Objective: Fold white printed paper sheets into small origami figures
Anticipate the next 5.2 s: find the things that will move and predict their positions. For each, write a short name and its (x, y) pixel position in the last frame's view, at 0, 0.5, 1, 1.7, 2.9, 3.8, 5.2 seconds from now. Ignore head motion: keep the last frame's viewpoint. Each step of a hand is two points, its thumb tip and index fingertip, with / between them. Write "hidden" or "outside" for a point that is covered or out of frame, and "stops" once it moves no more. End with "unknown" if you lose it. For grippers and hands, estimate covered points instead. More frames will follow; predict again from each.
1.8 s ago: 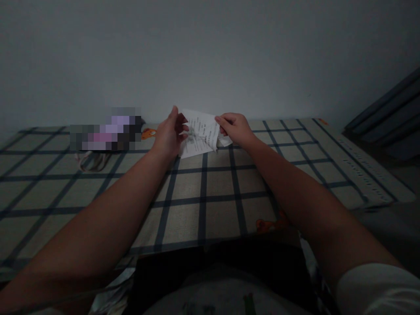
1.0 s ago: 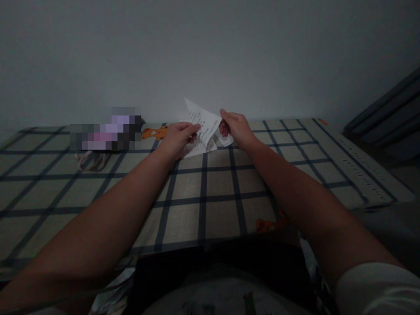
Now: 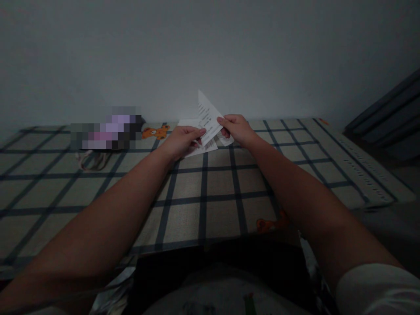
left hand: (206, 130)/(204, 139) (210, 138)/(208, 146) (210, 143)/(211, 144) (207, 143)/(210, 137) (198, 124)/(197, 126) (211, 138)/(212, 133) (196, 119)/(199, 118)
right hand: (216, 117)/(222, 131) (218, 114)/(225, 128) (221, 112)/(227, 126) (222, 108)/(228, 124) (217, 112)/(220, 126) (210, 119)/(216, 129) (205, 146)/(203, 130)

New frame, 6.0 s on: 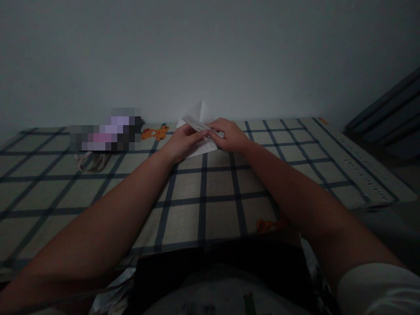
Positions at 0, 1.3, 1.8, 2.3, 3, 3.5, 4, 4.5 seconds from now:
folded white printed paper: (198, 119) (206, 139) (206, 140) (205, 139) (205, 140) (204, 140) (203, 136) (203, 133)
left hand: (208, 133)/(208, 129) (204, 126)/(202, 132) (204, 128)/(202, 133) (204, 128)/(203, 132) (206, 130)/(205, 130) (204, 131)/(204, 131) (195, 120)/(194, 128) (195, 117)/(198, 128)
right hand: (208, 134)/(203, 133) (208, 127)/(214, 135) (210, 125)/(214, 136) (209, 125)/(215, 134) (208, 126)/(215, 136) (209, 124)/(210, 129) (207, 129)/(210, 134) (209, 126)/(211, 131)

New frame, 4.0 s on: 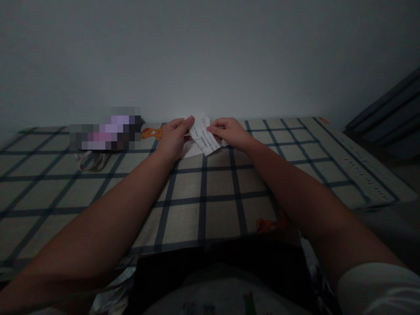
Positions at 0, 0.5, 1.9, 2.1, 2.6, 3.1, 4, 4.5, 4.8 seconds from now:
folded white printed paper: (203, 136) (203, 132) (204, 130) (203, 130) (204, 127) (202, 123) (202, 116) (203, 114) (202, 119)
left hand: (195, 119)/(194, 127) (195, 116)/(198, 127) (201, 125)/(200, 134) (200, 125)/(199, 134) (204, 127)/(204, 135) (202, 126)/(201, 133) (205, 130)/(202, 137) (207, 133)/(204, 137) (200, 124)/(200, 127)
right hand: (207, 128)/(209, 133) (209, 125)/(211, 130) (208, 128)/(212, 136) (208, 128)/(213, 137) (210, 124)/(213, 131) (211, 127)/(211, 131) (211, 123)/(212, 128) (213, 121)/(215, 126) (211, 125)/(213, 129)

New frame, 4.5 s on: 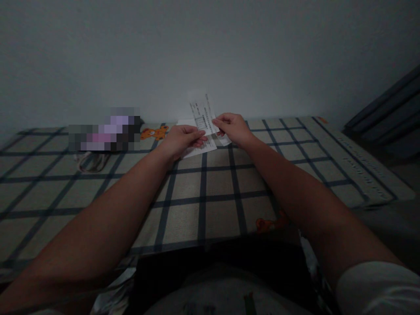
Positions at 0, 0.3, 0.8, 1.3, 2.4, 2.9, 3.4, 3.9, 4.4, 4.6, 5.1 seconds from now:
folded white printed paper: (203, 114) (201, 119) (205, 123) (210, 128) (206, 131) (207, 132) (208, 134) (207, 132) (206, 137) (207, 141) (205, 142)
left hand: (206, 133)/(203, 137) (199, 124)/(200, 127) (201, 128)/(203, 125) (202, 127)/(205, 126) (202, 127)/(201, 128) (201, 126)/(201, 129) (201, 127)/(201, 132) (199, 127)/(199, 131) (199, 130)/(199, 133) (204, 132)/(203, 133) (203, 131)/(202, 132)
right hand: (213, 121)/(215, 126) (210, 125)/(213, 129) (212, 125)/(211, 122) (218, 122)/(212, 121) (210, 124)/(214, 130) (210, 125)/(216, 131) (211, 122)/(217, 131) (209, 126)/(215, 132) (208, 131)/(213, 134) (207, 134)/(212, 137) (206, 138)/(209, 142)

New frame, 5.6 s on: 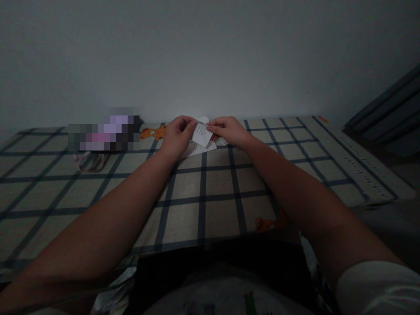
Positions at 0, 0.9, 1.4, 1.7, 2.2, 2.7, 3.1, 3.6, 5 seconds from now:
folded white printed paper: (202, 134) (202, 136) (203, 135) (208, 130) (212, 132) (202, 127) (205, 126) (207, 123) (203, 117)
left hand: (198, 123)/(196, 126) (199, 126)/(197, 128) (197, 124)/(196, 127) (200, 125)/(201, 127) (202, 132)/(204, 126) (197, 123)/(197, 127) (201, 127)/(196, 125) (210, 133)/(212, 129) (189, 123)/(194, 120)
right hand: (206, 129)/(205, 131) (210, 128)/(211, 131) (209, 126)/(210, 130) (213, 120)/(214, 124) (211, 120)/(213, 125) (210, 125)/(209, 128) (208, 127)/(212, 132) (205, 126)/(211, 133) (212, 120)/(216, 126)

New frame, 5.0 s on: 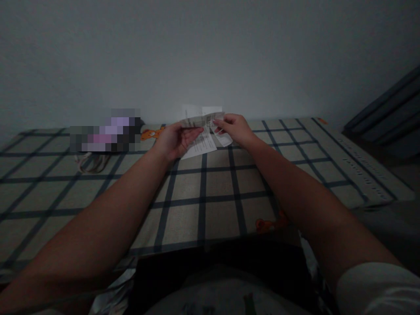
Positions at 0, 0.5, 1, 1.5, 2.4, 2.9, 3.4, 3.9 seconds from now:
left hand: (190, 124)/(195, 122) (200, 126)/(199, 123) (201, 128)/(198, 124) (203, 132)/(195, 120) (202, 129)/(199, 122) (203, 129)/(201, 122) (206, 134)/(202, 126) (206, 135)/(199, 122)
right hand: (212, 122)/(216, 127) (212, 121)/(216, 126) (213, 122)/(217, 112) (209, 129)/(215, 105) (211, 125)/(212, 127) (211, 123)/(214, 125) (211, 129)/(214, 129) (206, 126)/(208, 126)

